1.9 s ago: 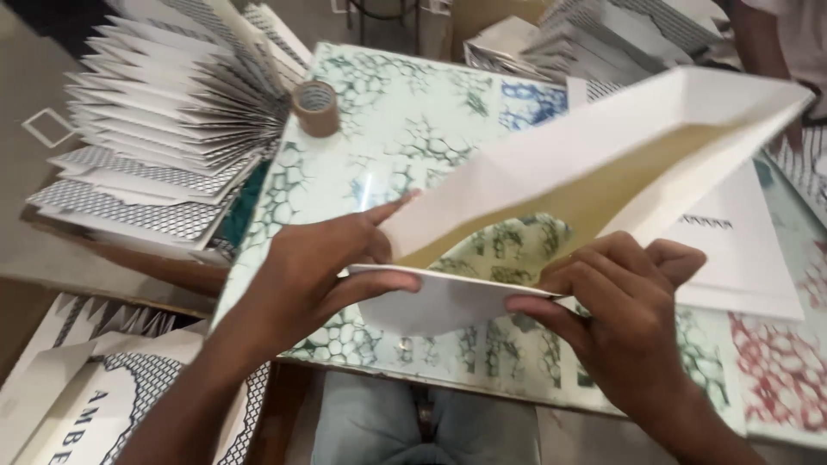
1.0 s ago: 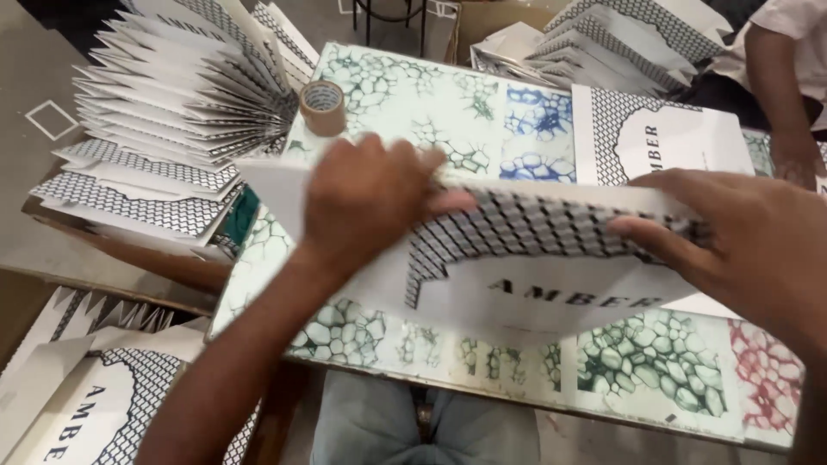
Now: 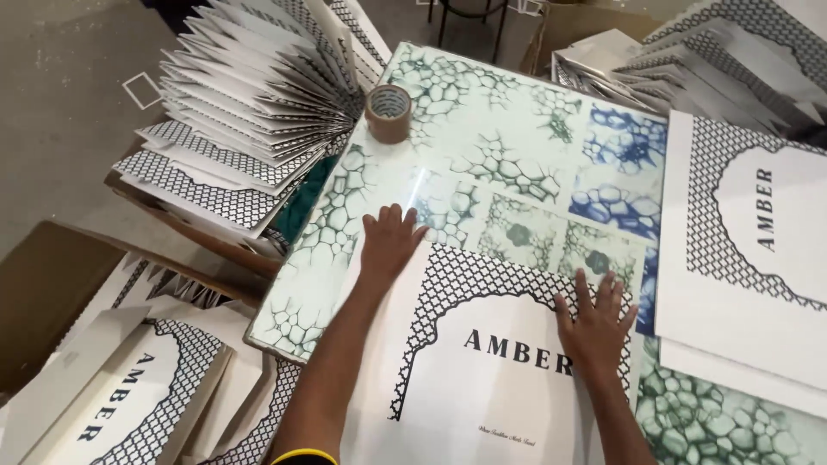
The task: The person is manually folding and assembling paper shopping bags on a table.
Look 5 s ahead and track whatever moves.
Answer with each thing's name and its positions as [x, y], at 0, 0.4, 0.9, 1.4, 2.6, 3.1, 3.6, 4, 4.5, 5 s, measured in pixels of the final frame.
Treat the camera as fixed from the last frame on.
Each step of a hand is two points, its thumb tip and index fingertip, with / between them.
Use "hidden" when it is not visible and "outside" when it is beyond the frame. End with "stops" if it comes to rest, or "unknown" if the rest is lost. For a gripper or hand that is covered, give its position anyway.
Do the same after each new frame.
white AMBER paper bag with black lattice pattern: [488, 368] [484, 366] [483, 357] [485, 358] [482, 352] [476, 370] [489, 375] [500, 372] [537, 364] [501, 369]
left hand: [427, 230]/[410, 211] [425, 253]/[400, 215] [430, 253]/[401, 208] [429, 251]/[402, 209] [427, 246]/[400, 206] [417, 247]/[390, 207] [412, 287]/[385, 249] [469, 356]/[402, 279] [431, 315]/[403, 276] [405, 300]/[402, 271]
right hand: [558, 299]/[580, 270] [557, 300]/[586, 272] [553, 300]/[588, 272] [554, 300]/[587, 273] [551, 293]/[584, 269] [548, 297]/[586, 271] [449, 238]/[463, 228] [460, 236]/[473, 222] [510, 231]/[548, 172] [626, 339]/[685, 319]

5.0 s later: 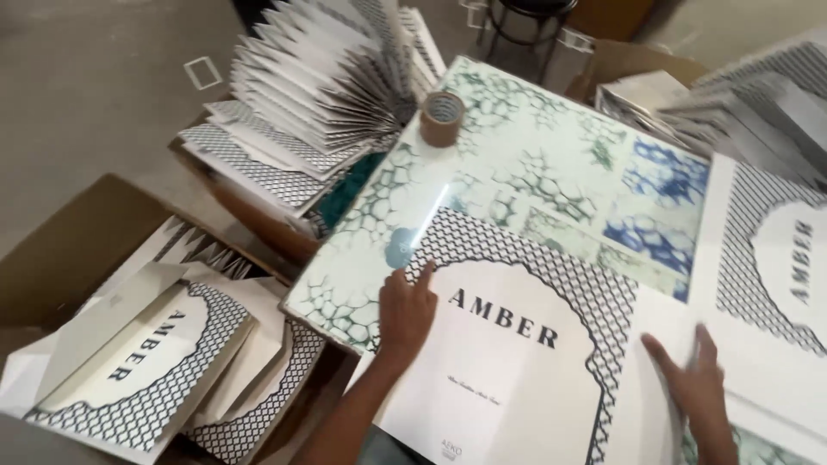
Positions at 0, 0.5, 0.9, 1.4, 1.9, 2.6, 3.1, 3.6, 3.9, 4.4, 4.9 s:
white AMBER paper bag with black lattice pattern: [517, 362] [506, 331] [498, 324] [501, 335] [515, 336] [512, 329] [521, 321] [523, 328] [522, 328] [511, 331] [514, 321]
left hand: [427, 288]/[425, 260] [430, 252]/[432, 218] [449, 224]/[451, 187] [448, 237]/[444, 193] [450, 241]/[431, 204] [393, 309]/[369, 278] [414, 285]/[402, 283] [447, 308]/[450, 268] [462, 310]/[473, 274] [500, 262]/[497, 212] [500, 257]/[497, 210]
right hand: [641, 340]/[700, 325] [601, 291]/[640, 271] [585, 294]/[623, 266] [586, 294]/[630, 265] [579, 392]/[635, 363] [583, 377]/[652, 367] [645, 388]/[643, 384] [601, 383]/[634, 351] [586, 317]/[618, 297] [558, 296]/[593, 260] [566, 280]/[595, 244]

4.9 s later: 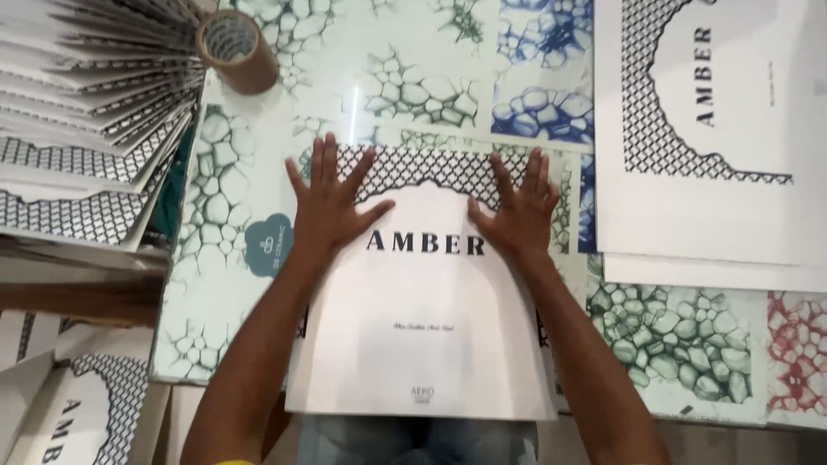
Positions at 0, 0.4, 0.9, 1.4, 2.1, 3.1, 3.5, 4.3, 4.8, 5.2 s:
white AMBER paper bag with black lattice pattern: [424, 274] [428, 273] [423, 238] [418, 269] [421, 268] [434, 280] [436, 290] [437, 284] [461, 311] [459, 388]
left hand: [390, 208]/[369, 152] [367, 359]/[343, 316] [362, 367]/[325, 327] [417, 357]/[386, 309] [329, 318]/[269, 262] [323, 246]/[367, 245] [349, 238]/[398, 243] [479, 230]/[445, 193] [481, 264]/[444, 228] [451, 233]/[452, 194]
right hand: [473, 206]/[495, 156] [471, 196]/[494, 154] [514, 319]/[551, 283] [425, 332]/[438, 272] [399, 287]/[412, 195] [408, 332]/[421, 226] [422, 294]/[424, 193] [454, 269]/[467, 238] [450, 197]/[439, 187] [478, 251]/[461, 243]

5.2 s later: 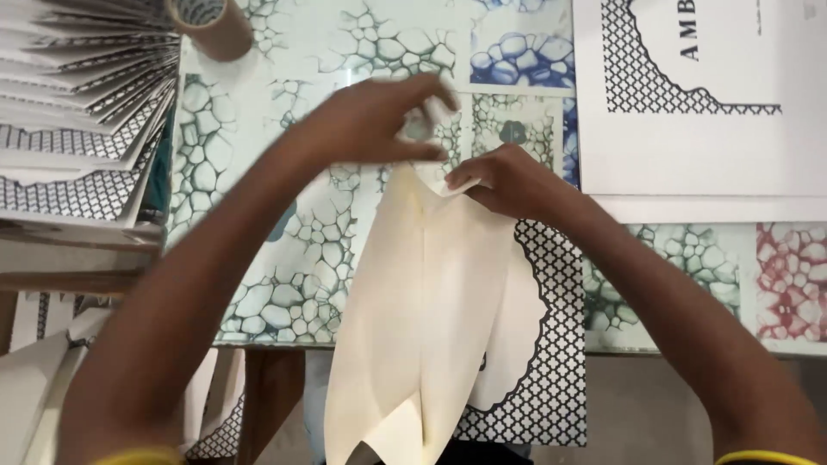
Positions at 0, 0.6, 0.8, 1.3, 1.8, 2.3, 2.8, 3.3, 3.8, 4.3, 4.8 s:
white AMBER paper bag with black lattice pattern: [452, 323] [456, 319] [461, 316] [472, 308] [467, 309] [460, 297] [458, 294] [456, 281] [451, 292] [431, 246] [435, 217]
left hand: [437, 169]/[438, 133] [446, 214]/[477, 149] [451, 187]/[467, 146] [417, 165]/[420, 159] [425, 260]/[439, 196] [436, 230]/[441, 178] [460, 229]/[458, 182] [442, 181]/[451, 152] [400, 149]/[408, 145] [388, 321]/[391, 237] [377, 296]/[382, 296]
right hand: [467, 192]/[451, 184] [461, 206]/[453, 192] [460, 197]/[475, 186] [465, 182]/[489, 174] [455, 178]/[478, 164] [461, 178]/[476, 170] [473, 168]/[473, 166] [466, 172]/[470, 169] [464, 164]/[471, 142] [478, 170]/[472, 190] [422, 316]/[443, 247]

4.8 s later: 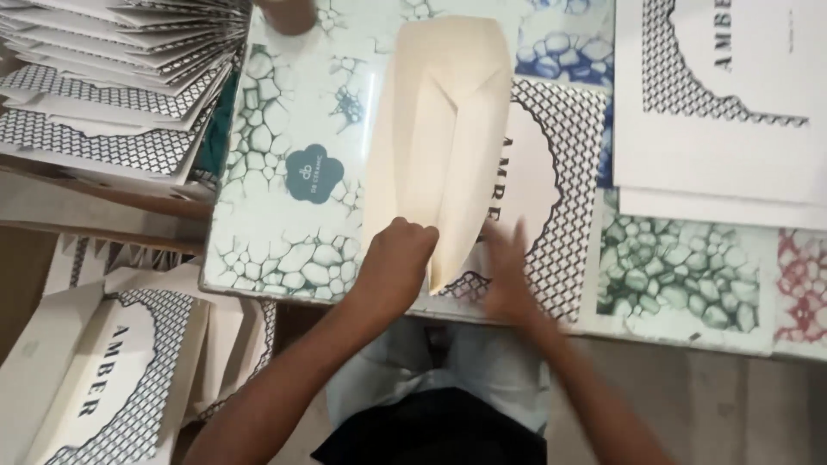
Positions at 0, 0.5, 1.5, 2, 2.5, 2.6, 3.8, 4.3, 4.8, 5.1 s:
white AMBER paper bag with black lattice pattern: [481, 181] [490, 172] [494, 168] [488, 173] [488, 176] [496, 176] [489, 179] [485, 180] [477, 186] [475, 176]
left hand: [419, 251]/[423, 252] [428, 279]/[437, 271] [433, 262]/[426, 223] [430, 289]/[438, 276] [422, 294]/[436, 268] [422, 301]/[440, 271] [412, 300]/[414, 290] [403, 286]/[402, 288] [400, 287]/[406, 287] [399, 292]/[406, 290]
right hand: [457, 276]/[483, 214] [439, 276]/[455, 247] [445, 275]/[450, 250] [456, 282]/[478, 248] [471, 303]/[472, 297] [462, 313]/[465, 307] [463, 301]/[466, 306] [475, 292]/[469, 291] [476, 303]/[468, 293] [473, 281]/[461, 287]

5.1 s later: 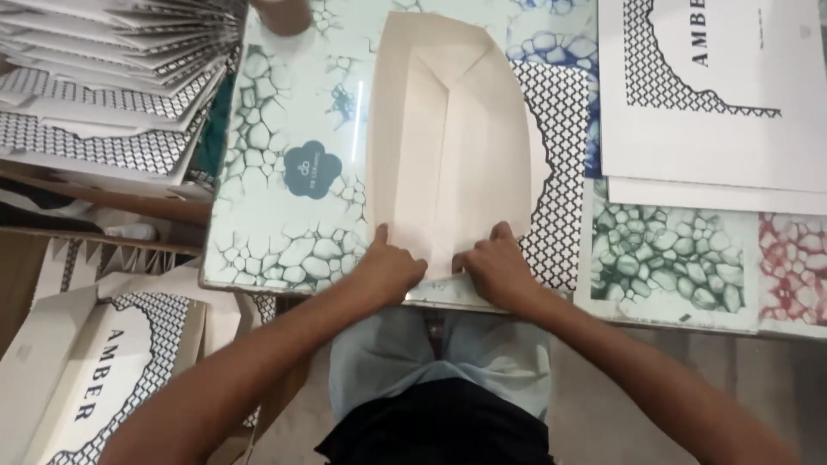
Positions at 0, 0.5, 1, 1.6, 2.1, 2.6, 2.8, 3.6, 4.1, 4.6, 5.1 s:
white AMBER paper bag with black lattice pattern: [472, 165] [472, 180] [484, 174] [482, 176] [486, 177] [481, 178] [485, 177] [486, 183] [483, 183] [493, 181] [484, 181]
left hand: [400, 282]/[407, 281] [425, 267]/[403, 238] [443, 238]/[445, 200] [466, 239]/[467, 200] [474, 248]/[468, 204] [458, 285]/[473, 259] [462, 283]/[476, 259] [457, 295]/[478, 272] [454, 297]/[483, 274] [475, 291]/[474, 267] [463, 292]/[470, 270]
right hand: [473, 269]/[461, 275] [459, 269]/[468, 243] [473, 250]/[484, 210] [472, 254]/[474, 212] [478, 285]/[481, 238] [493, 282]/[480, 258] [495, 281]/[482, 257] [495, 286]/[482, 266] [504, 289]/[491, 279] [489, 281]/[531, 249] [518, 239]/[532, 231]

